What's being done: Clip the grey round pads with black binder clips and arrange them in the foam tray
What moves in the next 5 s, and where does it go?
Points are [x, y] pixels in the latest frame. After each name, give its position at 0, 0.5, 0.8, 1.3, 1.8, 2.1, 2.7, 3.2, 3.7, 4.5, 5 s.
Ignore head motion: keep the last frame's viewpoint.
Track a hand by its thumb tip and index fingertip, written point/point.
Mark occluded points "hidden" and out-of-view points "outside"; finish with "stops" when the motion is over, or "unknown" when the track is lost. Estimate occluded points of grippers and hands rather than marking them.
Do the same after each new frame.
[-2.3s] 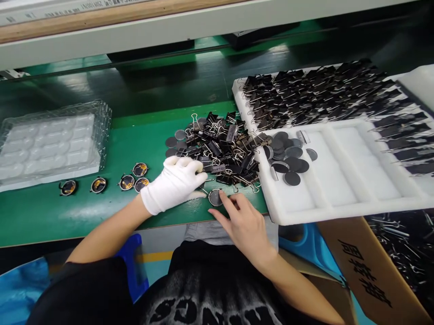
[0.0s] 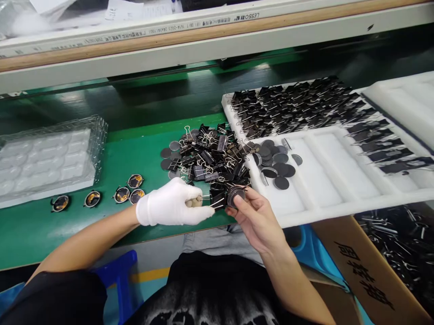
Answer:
grey round pad: [235, 195] [231, 197] [255, 197] [240, 201] [223, 220] [228, 221] [225, 215] [202, 213] [198, 207] [194, 205] [193, 204]
round watch case: [235, 199] [231, 200] [255, 200] [240, 204] [223, 224] [228, 225] [224, 217] [202, 215] [198, 209] [194, 207] hidden
black binder clip: [218, 196] [218, 203] [242, 210] [231, 217] [221, 233] [226, 233] [238, 221] [213, 220] [207, 214] [203, 213] [210, 213]
black binder clip: hidden [188, 186] [188, 186] [184, 192] [210, 210] [215, 212] [190, 207] [188, 208] stops
left hand: [209, 208]/[186, 210] [211, 216]/[190, 222] [192, 178]/[175, 181] [187, 178]/[170, 192] [198, 221]/[180, 216] [206, 221]/[186, 221] [190, 205]/[164, 222] [187, 163]/[175, 157] [174, 163]/[166, 158] [173, 163]/[165, 159] [174, 166]/[165, 156]
right hand: [235, 196]/[232, 193] [224, 203]/[225, 194] [250, 202]/[242, 196] [232, 204]/[226, 200] [214, 230]/[208, 223] [221, 230]/[215, 225] [222, 231]/[216, 203] [205, 222]/[201, 207] [199, 214]/[197, 200] [195, 212]/[195, 197] [192, 212]/[191, 198]

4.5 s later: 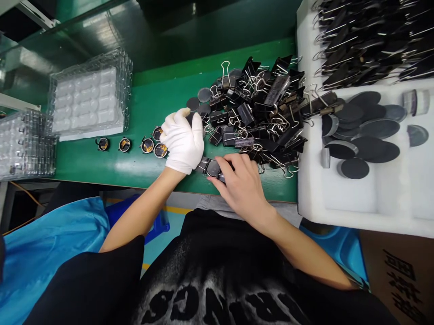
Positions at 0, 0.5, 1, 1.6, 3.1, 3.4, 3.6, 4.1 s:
black binder clip: [222, 178] [229, 181] [238, 185] [359, 199] hidden hidden hidden hidden
black binder clip: [203, 165] [206, 166] [217, 176] [306, 182] hidden hidden hidden hidden
grey round pad: [354, 169] [354, 169] [354, 169] [354, 169] [354, 169] [351, 171] [350, 171] [346, 173]
left hand: [196, 115]/[188, 110] [197, 120]/[189, 106] [198, 140]/[215, 144] [251, 167]/[255, 167] [206, 182]/[211, 165] [161, 159]/[141, 136] [162, 160]/[148, 138] [173, 166]/[168, 143]
right hand: [213, 176]/[216, 160] [210, 175]/[212, 160] [217, 178]/[216, 183] [336, 198]/[328, 180] outside unknown

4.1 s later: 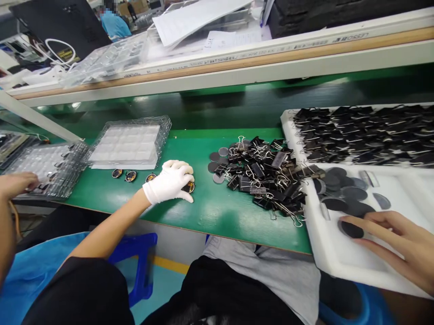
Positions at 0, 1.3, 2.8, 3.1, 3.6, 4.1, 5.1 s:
round watch case: [189, 186] [237, 212] [268, 224] [267, 219] [263, 220] [244, 219] [232, 210]
grey round pad: [352, 229] [238, 212] [260, 224] [259, 219] [257, 221] [240, 219] [229, 211]
black binder clip: hidden hidden [253, 209] [254, 204] [224, 208] stops
left hand: [193, 203]/[191, 182] [238, 223]/[236, 202] [245, 220]/[224, 211] [244, 212]/[227, 208] [219, 210]/[196, 206] [230, 171]/[221, 163] [225, 172]/[217, 169]
right hand: [361, 241]/[344, 223] [242, 217]/[241, 204] [259, 229]/[255, 222] [259, 224]/[257, 217] [259, 220]/[252, 209] [242, 226]/[237, 211] [233, 218]/[230, 204]

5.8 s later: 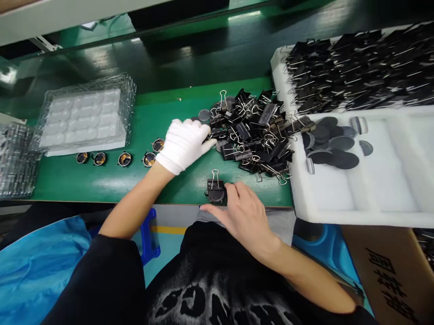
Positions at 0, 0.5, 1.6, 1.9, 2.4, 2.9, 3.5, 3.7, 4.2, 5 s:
round watch case: [216, 196] [218, 193] [204, 176] [203, 174] [202, 173] hidden hidden hidden hidden hidden
grey round pad: [216, 194] [218, 191] [204, 174] [202, 172] [201, 172] hidden hidden hidden hidden hidden
black binder clip: [216, 186] [228, 193] [213, 180] [209, 176] [207, 176] [283, 197] outside outside outside hidden
black binder clip: hidden hidden [194, 171] [199, 172] [198, 171] [264, 190] outside outside outside outside
round watch case: [149, 159] [149, 159] [149, 159] [149, 159] [149, 159] [149, 159] [149, 159] [149, 159] [149, 159] [174, 172]
right hand: [208, 203]/[226, 191] [223, 195]/[217, 180] [204, 181]/[207, 168] [200, 178]/[204, 165] [199, 180]/[204, 166] [263, 193]/[254, 194] outside outside outside [351, 166]/[335, 156]

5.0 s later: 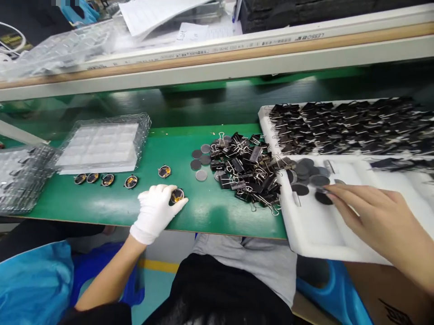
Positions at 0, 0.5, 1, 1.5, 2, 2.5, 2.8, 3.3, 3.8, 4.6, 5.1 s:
round watch case: [176, 196] [211, 203] [211, 206] [218, 210] [222, 212] [222, 212] [222, 212] [220, 216] [214, 211] [207, 210] [227, 222]
grey round pad: [323, 190] [218, 209] [212, 204] [218, 209] [222, 210] [222, 210] [222, 210] [220, 214] [214, 209] [207, 208] [227, 220]
black binder clip: hidden hidden hidden hidden hidden [201, 202] [197, 200] [200, 206] [198, 206] [203, 208] [228, 211]
black binder clip: hidden hidden hidden hidden [219, 191] [220, 192] [211, 184] [211, 184] [211, 184] [211, 184] [202, 195]
left hand: [184, 197]/[175, 189] [218, 211]/[210, 196] [214, 214]/[211, 195] [229, 188]/[221, 177] [228, 187]/[214, 189] [215, 193]/[195, 192] [198, 190]/[185, 203] [203, 165]/[195, 161] [198, 166]/[191, 166] [200, 167]/[196, 168] [200, 184]/[196, 187]
right hand: [332, 202]/[319, 192] [221, 205]/[218, 206] [216, 203]/[218, 201] [217, 216]/[215, 206] [233, 205]/[235, 198] [234, 194]/[226, 192] [225, 195]/[220, 187] [220, 223]/[221, 209] [217, 216]/[216, 213] [210, 215]/[209, 216] [228, 226]/[232, 218]

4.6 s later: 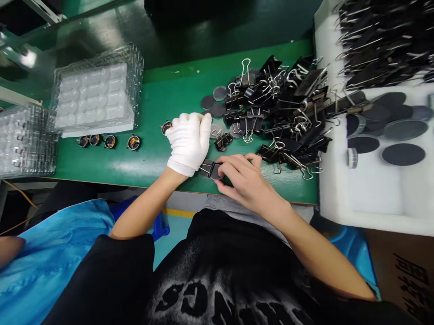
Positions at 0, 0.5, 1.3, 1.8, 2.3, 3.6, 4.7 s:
round watch case: [218, 172] [243, 186] [230, 174] [221, 167] [221, 169] hidden hidden
grey round pad: [218, 171] [243, 184] [230, 172] [221, 166] [221, 167] hidden hidden
black binder clip: [213, 171] [244, 174] [240, 178] [230, 170] [228, 169] outside hidden
black binder clip: [223, 142] [212, 155] [211, 166] [210, 167] [214, 166] outside hidden
round watch case: [167, 128] [167, 128] [167, 128] [167, 128] [167, 128] [167, 128] [182, 143]
grey round pad: [403, 154] [403, 154] [403, 154] [403, 154] [403, 154] [403, 154] [394, 156]
left hand: [209, 119]/[203, 122] [209, 143]/[205, 146] [203, 122]/[196, 123] [203, 126]/[193, 120] [201, 131]/[209, 131] [254, 181]/[273, 170] [188, 150]/[183, 139]
right hand: [222, 178]/[221, 179] [244, 190]/[249, 181] [237, 181]/[235, 166] [229, 174]/[223, 161] [225, 176]/[221, 162] outside [381, 166]/[364, 149]

